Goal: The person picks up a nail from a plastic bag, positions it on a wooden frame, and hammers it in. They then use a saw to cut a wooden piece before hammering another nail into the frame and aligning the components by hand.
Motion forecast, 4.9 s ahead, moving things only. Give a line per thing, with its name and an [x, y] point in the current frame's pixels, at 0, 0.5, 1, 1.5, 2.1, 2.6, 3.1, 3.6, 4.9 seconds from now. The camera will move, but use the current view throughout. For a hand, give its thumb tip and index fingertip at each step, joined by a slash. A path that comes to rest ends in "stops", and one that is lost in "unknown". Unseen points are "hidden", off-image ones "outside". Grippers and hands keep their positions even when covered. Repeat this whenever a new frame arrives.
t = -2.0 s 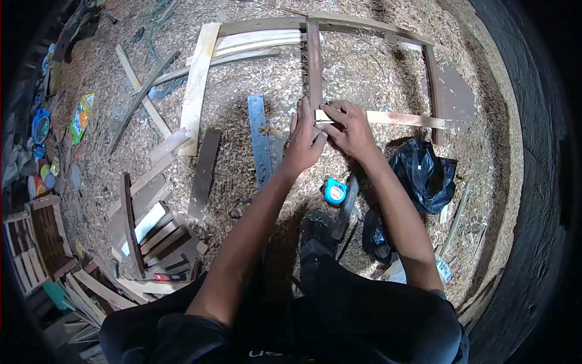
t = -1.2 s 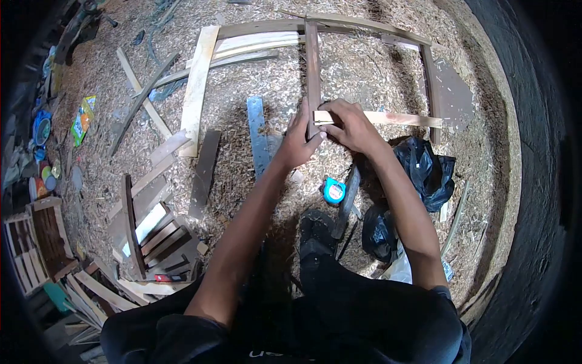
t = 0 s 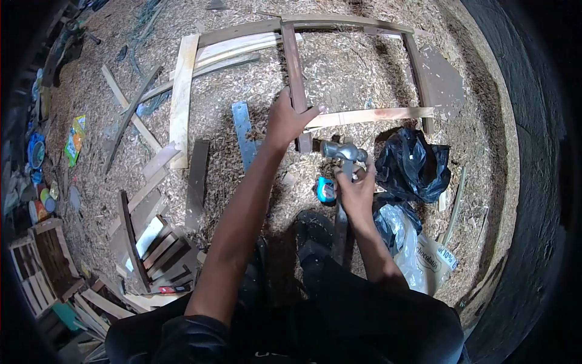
wooden frame with dark rails and a pale slat: [295, 82] [293, 81] [294, 83] [291, 83] [279, 86] [226, 103] [264, 115] [254, 116] [255, 122]
ball-peen hammer: [346, 182] [338, 171] [341, 173] [341, 185] [342, 193] [342, 193] [342, 193] [345, 183] [351, 124]
left hand: [323, 110]/[295, 96] [320, 111]/[292, 104] [316, 110]/[291, 101] [308, 97]/[294, 102] [292, 95]/[288, 104] [245, 100]/[248, 106] [298, 119]/[296, 128] [290, 134]/[273, 116] [302, 137]/[279, 124]
right hand: [337, 170]/[360, 156] [333, 154]/[359, 135] [337, 152]/[367, 140] [336, 167]/[354, 153] [330, 123]/[323, 126] [298, 105]/[294, 107] [337, 78]/[336, 78] [334, 176]/[357, 163] [339, 112]/[343, 106]

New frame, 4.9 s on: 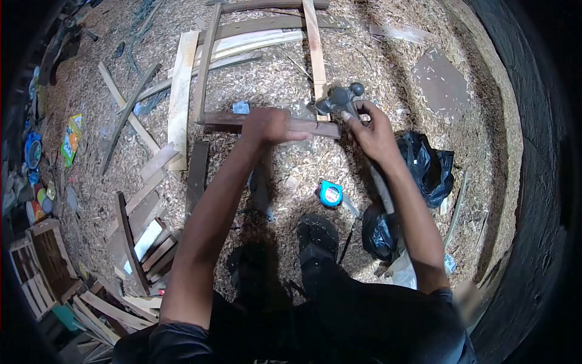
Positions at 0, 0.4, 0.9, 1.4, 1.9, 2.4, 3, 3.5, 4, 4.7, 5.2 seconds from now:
wooden frame with dark rails and a pale slat: [257, 123] [256, 123] [257, 124] [256, 125] [257, 125] [256, 129] [246, 121] [254, 123] stops
ball-peen hammer: [359, 130] [360, 112] [365, 104] [365, 109] [356, 124] [365, 127] [362, 121] stops
left hand: [306, 140]/[282, 125] [308, 139]/[280, 125] [309, 143]/[279, 129] [308, 146]/[275, 133] [305, 148]/[274, 134] [304, 154]/[275, 136] [300, 138]/[272, 123] [308, 131]/[300, 113] [303, 102]/[297, 105] stops
right hand: [345, 115]/[349, 109] [348, 103]/[349, 104] [351, 93]/[347, 92] [354, 103]/[348, 97] [343, 122]/[335, 113] [355, 109]/[360, 102] [323, 135]/[322, 112] [317, 137]/[318, 116] [320, 136]/[321, 119] [316, 128]/[322, 109] [314, 126]/[316, 108]

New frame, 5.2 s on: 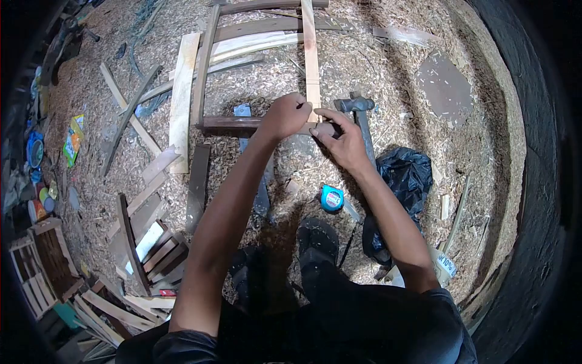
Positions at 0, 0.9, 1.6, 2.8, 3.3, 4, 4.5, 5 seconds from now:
ball-peen hammer: [364, 130] [363, 131] [375, 128] [368, 115] [361, 134] [368, 128] [352, 139] [371, 118]
left hand: [310, 106]/[303, 109] [313, 142]/[319, 102] [315, 142]/[303, 114] [319, 147]/[291, 124] [318, 150]/[291, 125] [314, 150]/[291, 125] stops
right hand: [315, 131]/[318, 112] [346, 121]/[345, 108] [362, 127]/[367, 122] [357, 115]/[358, 108] [351, 133]/[354, 123] [358, 126]/[362, 118] [346, 130]/[350, 123] [356, 113]/[359, 107]

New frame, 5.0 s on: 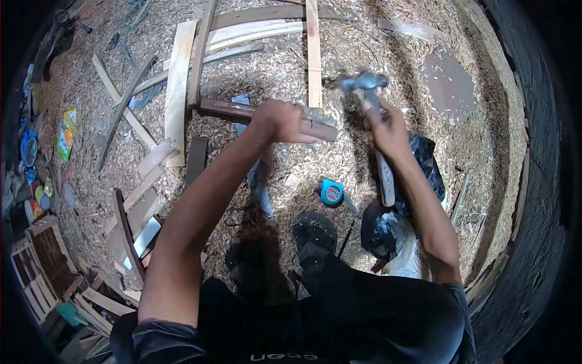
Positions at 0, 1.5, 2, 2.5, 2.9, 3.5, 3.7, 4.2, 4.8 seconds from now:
ball-peen hammer: [376, 115] [354, 131] [370, 114] stops
left hand: [312, 145]/[291, 119] [311, 144]/[287, 123] [310, 143]/[294, 115] [317, 134]/[303, 108] [309, 94]/[300, 94] [305, 104]/[298, 104] [306, 105]/[297, 107] [305, 117]/[307, 101] [299, 126]/[310, 104]
right hand: [360, 108]/[362, 101] [352, 138]/[355, 119] [369, 118]/[373, 98] [318, 99]/[320, 103] [317, 107]/[316, 109] [319, 113]/[316, 113] [320, 116]/[319, 116] [319, 128]/[317, 103] [318, 128]/[316, 112]

